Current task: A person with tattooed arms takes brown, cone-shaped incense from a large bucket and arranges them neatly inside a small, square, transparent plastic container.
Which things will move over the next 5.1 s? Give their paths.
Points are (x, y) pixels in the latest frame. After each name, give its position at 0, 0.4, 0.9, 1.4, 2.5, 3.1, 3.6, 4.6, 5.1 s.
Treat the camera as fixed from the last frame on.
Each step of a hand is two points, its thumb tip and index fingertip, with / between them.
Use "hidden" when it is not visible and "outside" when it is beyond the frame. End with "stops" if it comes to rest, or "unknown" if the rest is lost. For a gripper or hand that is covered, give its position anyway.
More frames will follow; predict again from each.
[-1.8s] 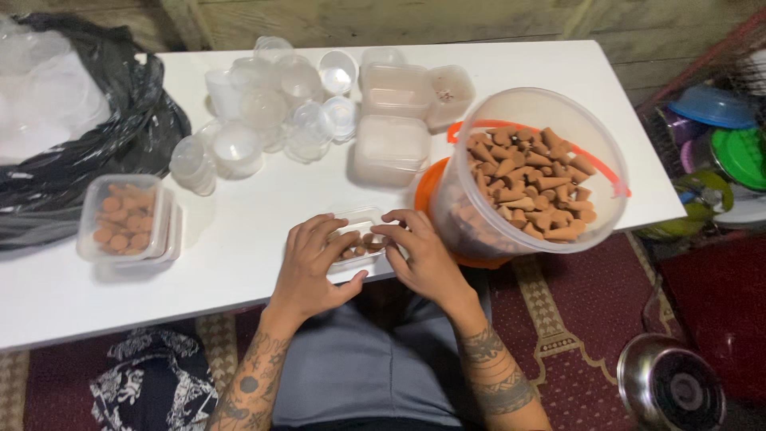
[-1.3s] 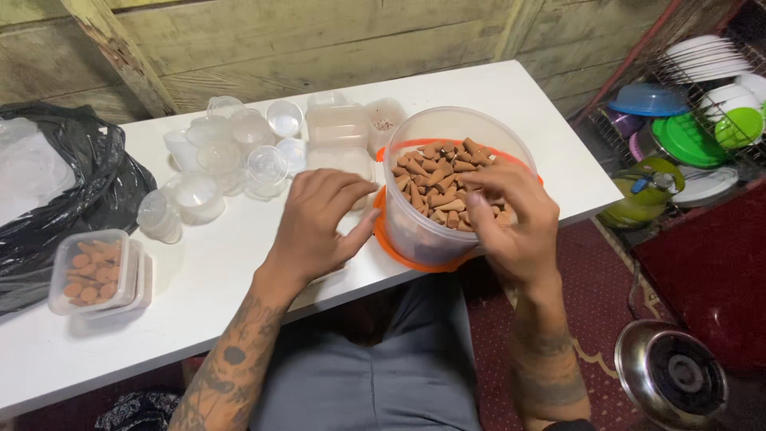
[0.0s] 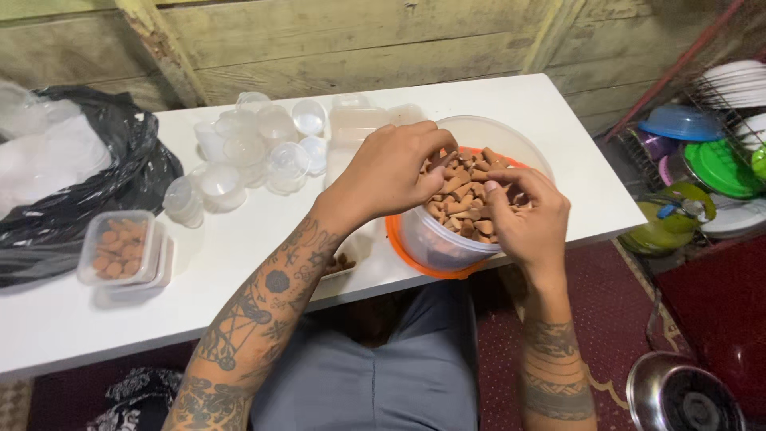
brown incense cone: (433, 165) (298, 219) (287, 232) hidden (302, 253) (305, 260) (306, 252) stops
left hand: (437, 173)/(446, 161) (314, 226)/(318, 213) (299, 234)/(300, 224) (301, 247)/(301, 243) (305, 253)/(307, 251) (276, 237)/(296, 230) (285, 240)/(301, 230) (441, 181)/(444, 170) (441, 196)/(443, 171)
right hand: (490, 183)/(488, 175) (394, 254)/(397, 237) (358, 244)/(349, 240) (362, 244)/(350, 242) (357, 242)/(346, 242) (306, 252)/(303, 249) (331, 254)/(318, 248) (491, 194)/(489, 191) (491, 195)/(490, 194)

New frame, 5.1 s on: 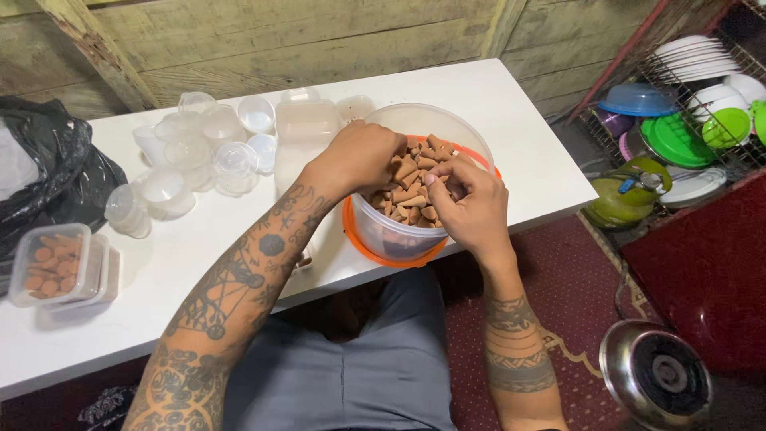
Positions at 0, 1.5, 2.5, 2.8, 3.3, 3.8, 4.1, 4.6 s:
brown incense cone: hidden (268, 240) (276, 237) (286, 235) (273, 243) (272, 250) stops
left hand: (389, 185)/(389, 160) (260, 249)/(253, 221) (263, 248)/(259, 236) (250, 241)/(249, 226) (240, 239)/(253, 230) (234, 238)/(253, 233) stops
right hand: (430, 180)/(430, 178) (285, 242)/(285, 235) (291, 236)/(291, 233) (296, 228)/(297, 225) (280, 240)/(285, 236) (284, 249)/(283, 243) (283, 247)/(279, 241) (289, 245)/(285, 236)

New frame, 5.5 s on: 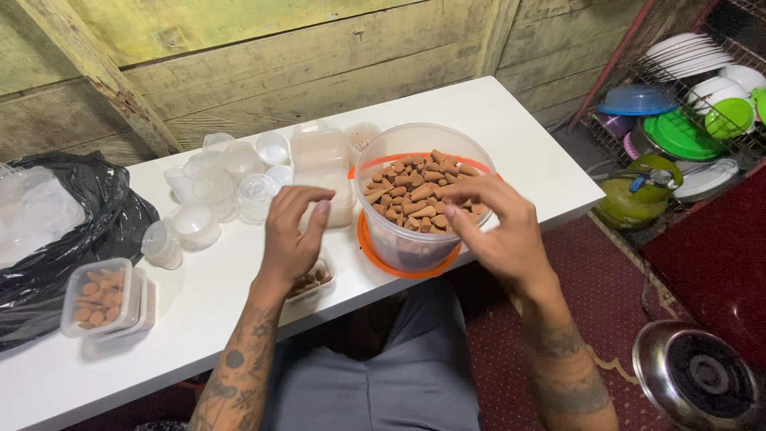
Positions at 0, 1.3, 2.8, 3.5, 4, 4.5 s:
brown incense cone: hidden hidden hidden (385, 197) (297, 259) (298, 263)
left hand: (325, 201)/(334, 195) (408, 222)/(404, 209) (407, 226)/(405, 221) (376, 194)/(374, 188) (294, 259)/(294, 255) (296, 262)/(295, 261)
right hand: (446, 209)/(442, 194) (438, 180)/(434, 179) (440, 184)/(438, 179) (453, 167)/(447, 154) (324, 259)/(320, 241) (308, 265)/(301, 255)

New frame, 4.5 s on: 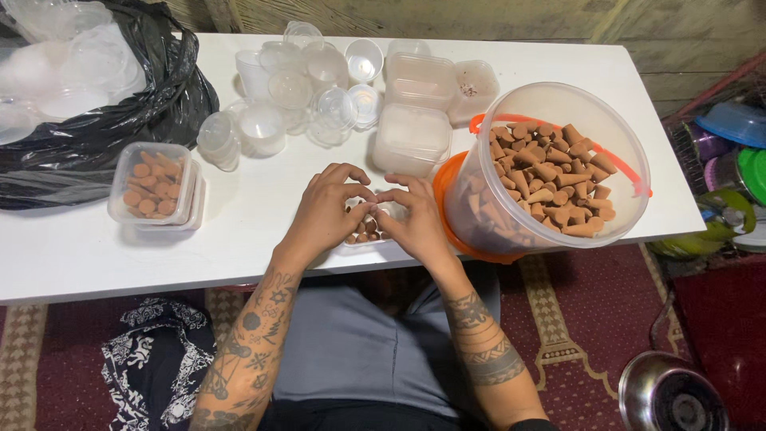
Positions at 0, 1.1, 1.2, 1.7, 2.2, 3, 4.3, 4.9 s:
left hand: (369, 208)/(369, 207) (339, 189)/(349, 192) (343, 190)/(352, 195) (369, 194)/(365, 181) (522, 188)/(540, 145) (464, 180)/(451, 137) (361, 198)/(364, 191) (361, 201)/(364, 185)
right hand: (378, 214)/(374, 201) (379, 209)/(378, 200) (381, 210)/(381, 202) (430, 256)/(433, 234) (521, 192)/(526, 185) (500, 219)/(499, 197) (377, 200)/(385, 180) (384, 204)/(387, 193)

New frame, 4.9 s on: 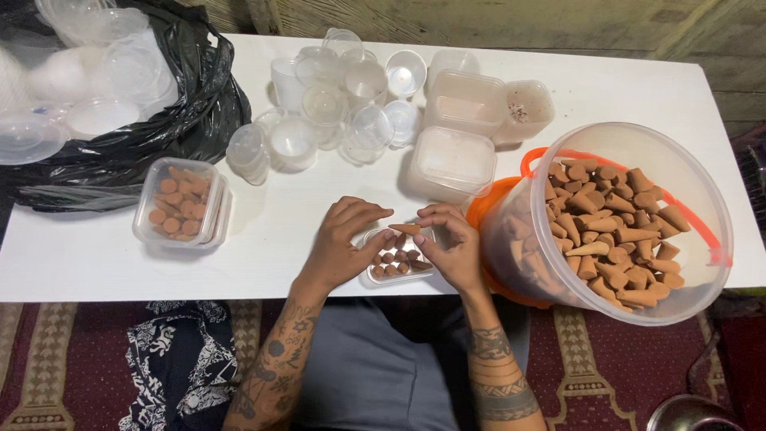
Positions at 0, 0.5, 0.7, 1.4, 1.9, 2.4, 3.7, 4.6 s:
brown incense cone: (406, 229) (406, 230) (406, 233) (401, 230) (417, 229) (407, 232) (409, 237) (415, 242)
left hand: (390, 233)/(394, 217) (390, 239)/(393, 231) (389, 237)/(393, 232) (387, 230)/(388, 226) (390, 233)/(388, 216) (389, 236)/(389, 233) (414, 241)/(415, 237) (423, 238)/(426, 229)
right hand: (414, 235)/(418, 223) (418, 231)/(419, 230) (415, 234)/(418, 231) (412, 240)/(415, 228) (427, 226)/(420, 228) (416, 236)/(418, 231) (447, 221)/(434, 204) (451, 232)/(446, 216)

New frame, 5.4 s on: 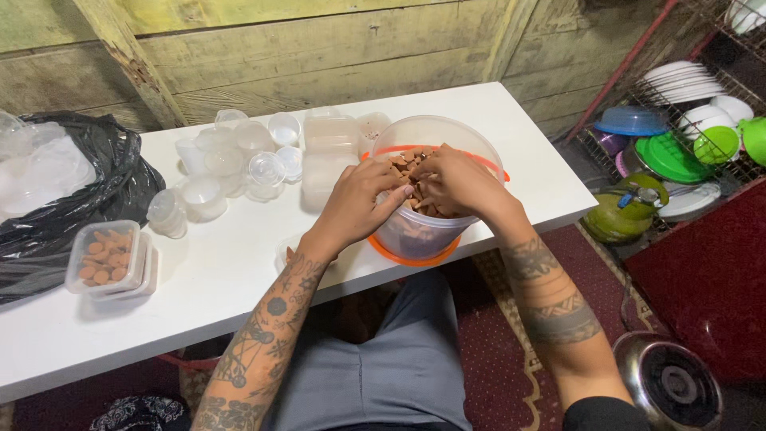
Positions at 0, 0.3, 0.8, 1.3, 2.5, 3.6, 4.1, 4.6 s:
brown incense cone: hidden hidden (415, 152) (323, 219) (302, 241) hidden hidden hidden
left hand: (410, 190)/(404, 194) (401, 190)/(406, 179) (285, 215)/(286, 213) (270, 240)/(272, 235) (273, 239)/(274, 235) (304, 256)/(297, 248) (312, 249)/(312, 232) (437, 183)/(441, 164)
right hand: (427, 185)/(419, 178) (416, 187)/(413, 180) (419, 155)/(407, 150) (327, 217)/(315, 209) (304, 240)/(294, 236) (328, 242)/(324, 225) (447, 187)/(442, 174) (461, 150)/(458, 146)

